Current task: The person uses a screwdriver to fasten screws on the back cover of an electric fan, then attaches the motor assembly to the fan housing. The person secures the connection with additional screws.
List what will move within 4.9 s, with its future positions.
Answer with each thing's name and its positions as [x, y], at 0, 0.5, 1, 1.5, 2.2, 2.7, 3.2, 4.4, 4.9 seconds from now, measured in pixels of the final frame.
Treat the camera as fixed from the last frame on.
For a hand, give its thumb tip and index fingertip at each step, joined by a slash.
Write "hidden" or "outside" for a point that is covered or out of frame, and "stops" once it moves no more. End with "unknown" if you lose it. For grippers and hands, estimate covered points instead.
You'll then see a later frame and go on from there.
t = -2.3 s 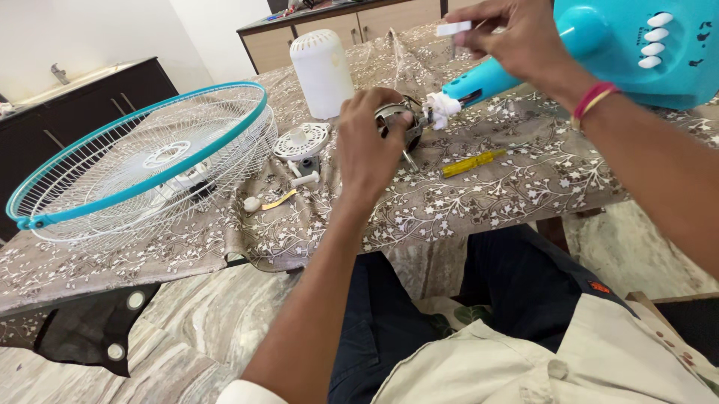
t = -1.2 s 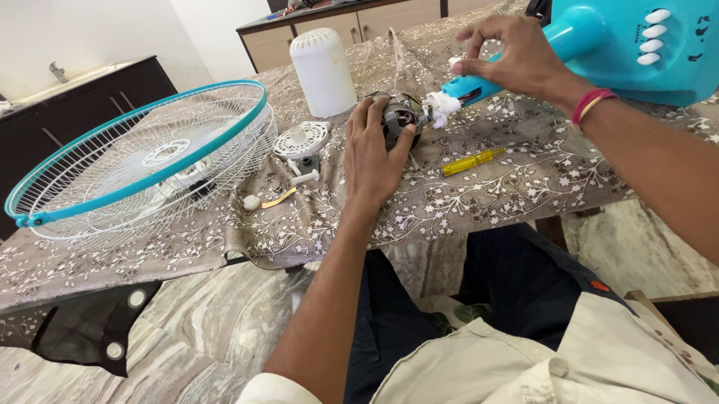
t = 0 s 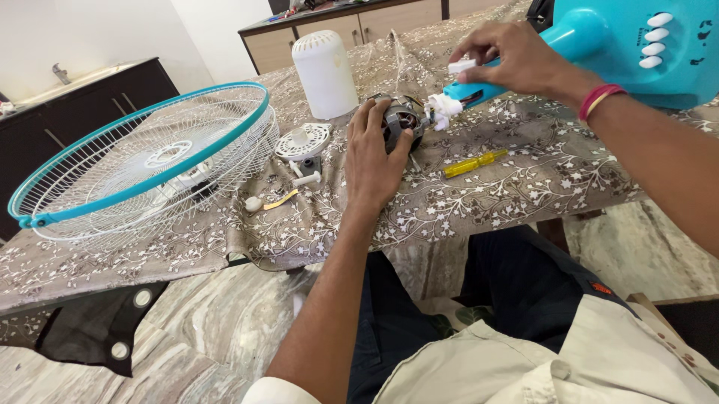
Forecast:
right hand: [459, 83]/[453, 58] [478, 67]/[445, 68] [463, 74]/[453, 53] [464, 75]/[459, 57] [484, 70]/[456, 72] [461, 77]/[454, 53] [457, 75]/[458, 52] [466, 77]/[455, 78] [467, 75]/[462, 57]

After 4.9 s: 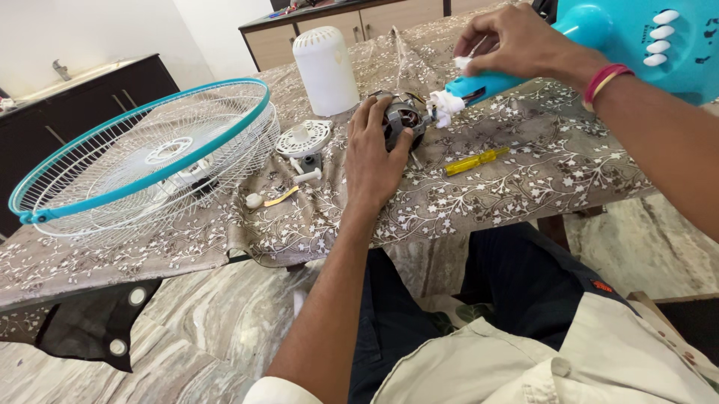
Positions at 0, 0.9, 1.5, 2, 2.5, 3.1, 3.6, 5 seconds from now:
left hand: [409, 134]/[384, 99] [408, 133]/[384, 99] [410, 133]/[385, 97] [409, 133]/[385, 99] [410, 133]/[387, 97] [409, 133]/[385, 98] [408, 133]/[384, 98] [370, 129]/[360, 127]
right hand: [468, 71]/[463, 54] [468, 73]/[463, 49] [461, 76]/[469, 55] [452, 83]/[469, 53] [472, 45]/[451, 29] [474, 62]/[448, 55] unknown

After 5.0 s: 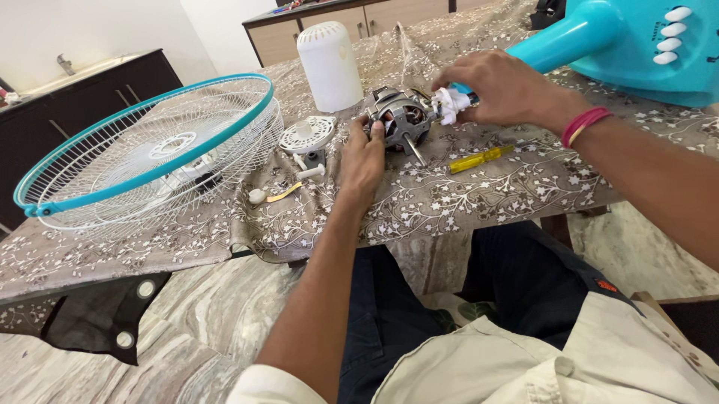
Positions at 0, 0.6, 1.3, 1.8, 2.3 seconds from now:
metal fan motor: [401, 118] [414, 109] [413, 116] stops
round white vented motor cover: [307, 132] [307, 132] [307, 132] [316, 130] [324, 90]
left hand: [375, 125]/[366, 123] [377, 97]/[383, 134] [355, 110]/[358, 125] [310, 138]/[296, 108] [313, 96]/[307, 84]
right hand: [458, 119]/[440, 88] [468, 112]/[446, 65] [415, 157]/[421, 79] stops

